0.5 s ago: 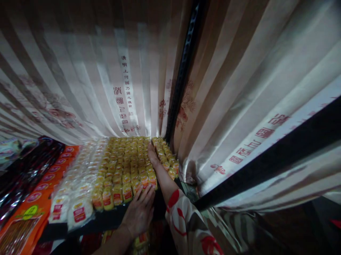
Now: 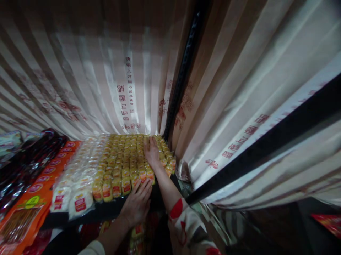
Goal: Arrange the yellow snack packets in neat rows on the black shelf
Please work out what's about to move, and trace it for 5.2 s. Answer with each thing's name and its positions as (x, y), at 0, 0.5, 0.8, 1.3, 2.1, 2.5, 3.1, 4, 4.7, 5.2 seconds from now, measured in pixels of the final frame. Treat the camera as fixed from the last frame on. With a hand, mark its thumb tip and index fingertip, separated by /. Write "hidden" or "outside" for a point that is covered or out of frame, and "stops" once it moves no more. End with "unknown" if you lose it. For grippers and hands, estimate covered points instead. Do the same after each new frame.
row of yellow snack packets: (161, 154) (161, 154) (161, 154) (161, 154) (159, 155) (159, 154) (157, 153) stops
left hand: (150, 200)/(154, 188) (150, 202)/(154, 188) (149, 204)/(153, 191) (156, 199)/(159, 186) (156, 199)/(158, 186) (156, 199)/(160, 185) (156, 198)/(160, 186) (162, 198)/(164, 183) (162, 196)/(163, 180) (162, 194)/(162, 181)
right hand: (146, 144)/(148, 136) (157, 187)/(151, 177) (158, 187)/(152, 177) (168, 185)/(166, 178) (163, 173)/(162, 168) (159, 172)/(162, 162) (158, 166)/(159, 160) (160, 166)/(160, 158) (159, 154)/(155, 152) (162, 145)/(154, 144)

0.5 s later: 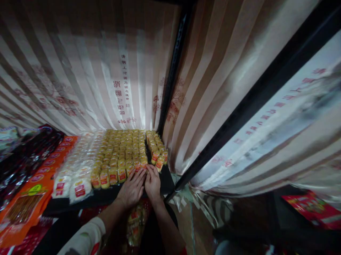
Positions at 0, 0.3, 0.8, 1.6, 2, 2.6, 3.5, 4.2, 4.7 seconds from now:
left hand: (143, 187)/(148, 176) (143, 189)/(147, 179) (149, 185)/(152, 174) (149, 186)/(152, 175) (150, 185)/(153, 174) (149, 185)/(153, 174) (155, 184)/(156, 172) stops
right hand: (150, 174)/(145, 166) (152, 175)/(146, 166) (160, 172)/(158, 167) (156, 163)/(155, 159) (152, 162)/(155, 154) (151, 157)/(153, 152) (153, 157)/(153, 151) (153, 146)/(150, 145) (155, 139)/(149, 138)

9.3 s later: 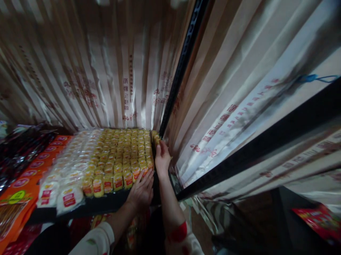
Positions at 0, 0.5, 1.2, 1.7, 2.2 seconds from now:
right hand: (160, 147)/(161, 141) (164, 159)/(170, 151) (158, 156)/(164, 148) (158, 156)/(164, 148) (162, 156)/(162, 150)

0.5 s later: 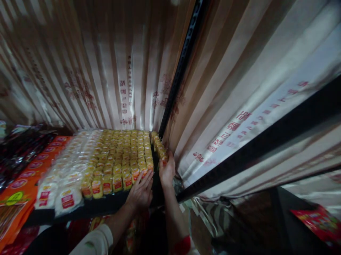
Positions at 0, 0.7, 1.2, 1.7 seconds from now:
right hand: (163, 160)/(169, 152) (157, 157)/(163, 149) stops

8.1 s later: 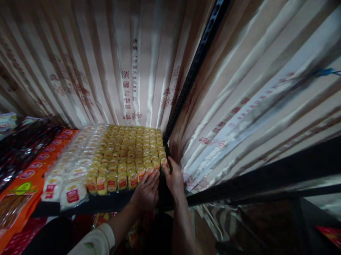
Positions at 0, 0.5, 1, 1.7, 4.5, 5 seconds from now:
yellow snack packet with red label: hidden hidden hidden hidden (108, 236) (129, 226)
left hand: (158, 191)/(161, 180) (157, 191)/(161, 178) (159, 192)/(162, 179) (157, 194)/(162, 182) (108, 247)/(110, 238) (123, 242)/(127, 215)
right hand: (165, 164)/(168, 156) (164, 164)/(169, 156) (164, 163)/(166, 155) (162, 166)/(163, 157) (121, 232)/(124, 218) (130, 229)/(133, 201)

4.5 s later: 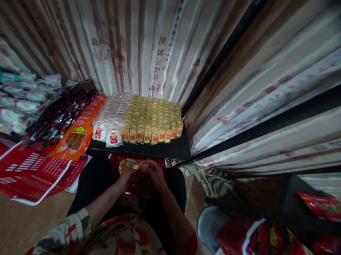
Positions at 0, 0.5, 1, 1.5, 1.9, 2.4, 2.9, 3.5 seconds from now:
yellow snack packet with red label: (140, 167) (158, 159) (169, 136) (187, 108) (189, 107) (188, 108) (187, 111) (188, 111)
left hand: (142, 170)/(141, 168) (155, 165)/(154, 156) (169, 139)/(166, 137) (188, 112)/(188, 103) (190, 108)/(189, 103) (187, 111)/(189, 109) (186, 111)/(188, 110) (188, 111)/(190, 107)
right hand: (147, 167)/(148, 162) (162, 158)/(162, 145) (184, 134)/(188, 128) (178, 131)/(185, 124) (177, 131)/(185, 125) (177, 131)/(184, 125) (177, 131)/(185, 125) (180, 131)/(187, 126)

